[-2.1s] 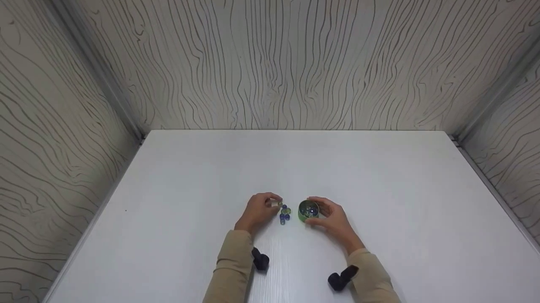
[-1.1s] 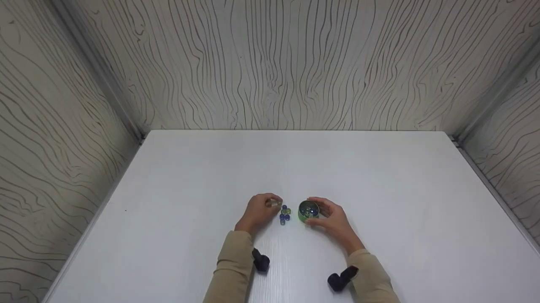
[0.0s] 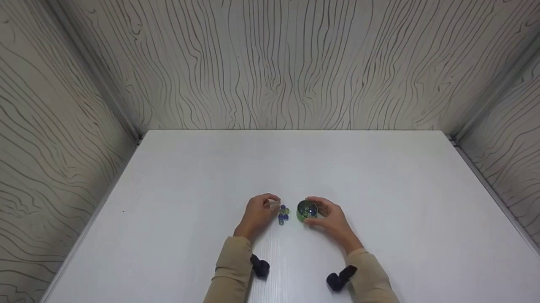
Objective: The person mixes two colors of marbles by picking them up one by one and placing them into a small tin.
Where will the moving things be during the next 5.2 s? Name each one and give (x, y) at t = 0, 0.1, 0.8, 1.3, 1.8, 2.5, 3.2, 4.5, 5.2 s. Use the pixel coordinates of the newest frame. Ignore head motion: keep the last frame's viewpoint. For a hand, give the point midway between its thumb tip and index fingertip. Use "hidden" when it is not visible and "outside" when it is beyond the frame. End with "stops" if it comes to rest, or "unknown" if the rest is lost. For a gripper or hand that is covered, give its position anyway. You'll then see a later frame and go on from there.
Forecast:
pale green glass marble: (275, 204) (275, 203) (280, 200) (282, 200) (286, 201) (291, 202) (295, 203) (301, 206) (303, 208)
left hand: (286, 210) (286, 211) (289, 208) (291, 207) (295, 208) (300, 210) (303, 210) (309, 214) (310, 216)

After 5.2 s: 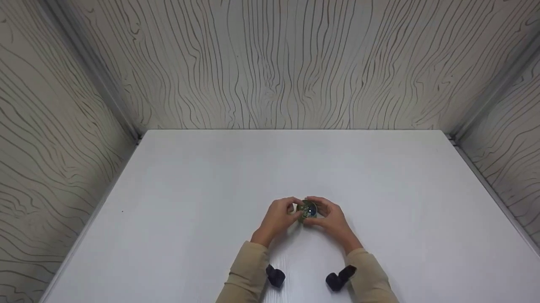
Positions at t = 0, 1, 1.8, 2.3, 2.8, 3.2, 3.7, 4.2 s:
left hand: (309, 216) (306, 215) (296, 210) (292, 211) (287, 221) (285, 228) stops

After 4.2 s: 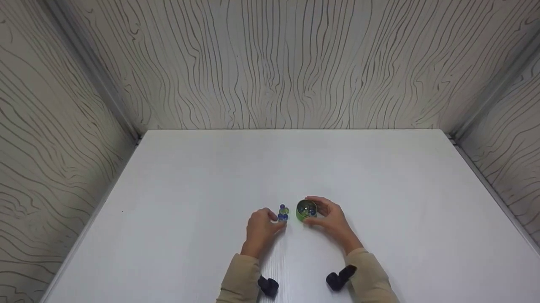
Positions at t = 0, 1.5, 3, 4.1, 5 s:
pale blue-green glass marble: (280, 221) (277, 216) (279, 208) (285, 206) (295, 209)
left hand: (288, 229) (285, 225) (285, 217) (292, 214) (302, 216)

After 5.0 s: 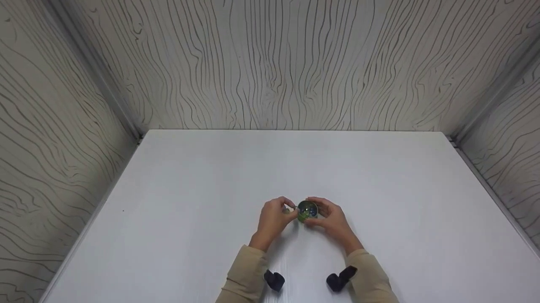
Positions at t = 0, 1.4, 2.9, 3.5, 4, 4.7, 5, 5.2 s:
left hand: (302, 217) (309, 217) (297, 211) (292, 211) stops

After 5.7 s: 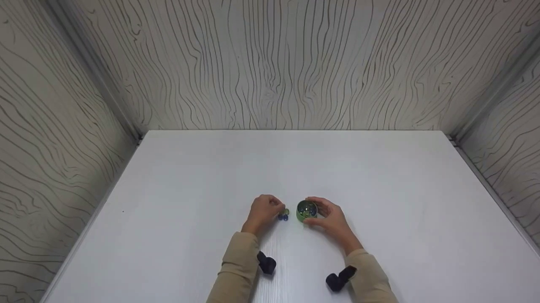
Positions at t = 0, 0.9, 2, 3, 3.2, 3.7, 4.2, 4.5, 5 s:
blue glass marble: (283, 206) (282, 204) (283, 200) (289, 198) (290, 199) (295, 202) (301, 204) hidden hidden
left hand: (289, 214) (288, 210) (290, 208) (297, 206) (297, 207) (303, 209) (309, 211) (310, 212) (301, 208)

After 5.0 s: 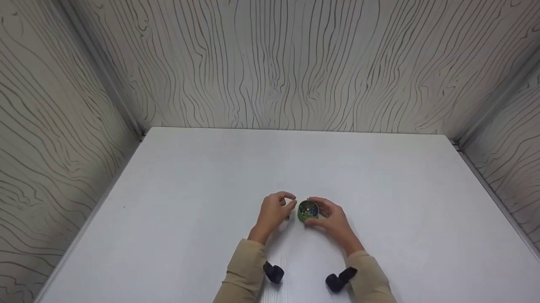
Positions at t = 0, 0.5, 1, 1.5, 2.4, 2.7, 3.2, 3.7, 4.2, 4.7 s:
left hand: (303, 208) (292, 211) (289, 212) (285, 217) (288, 224) stops

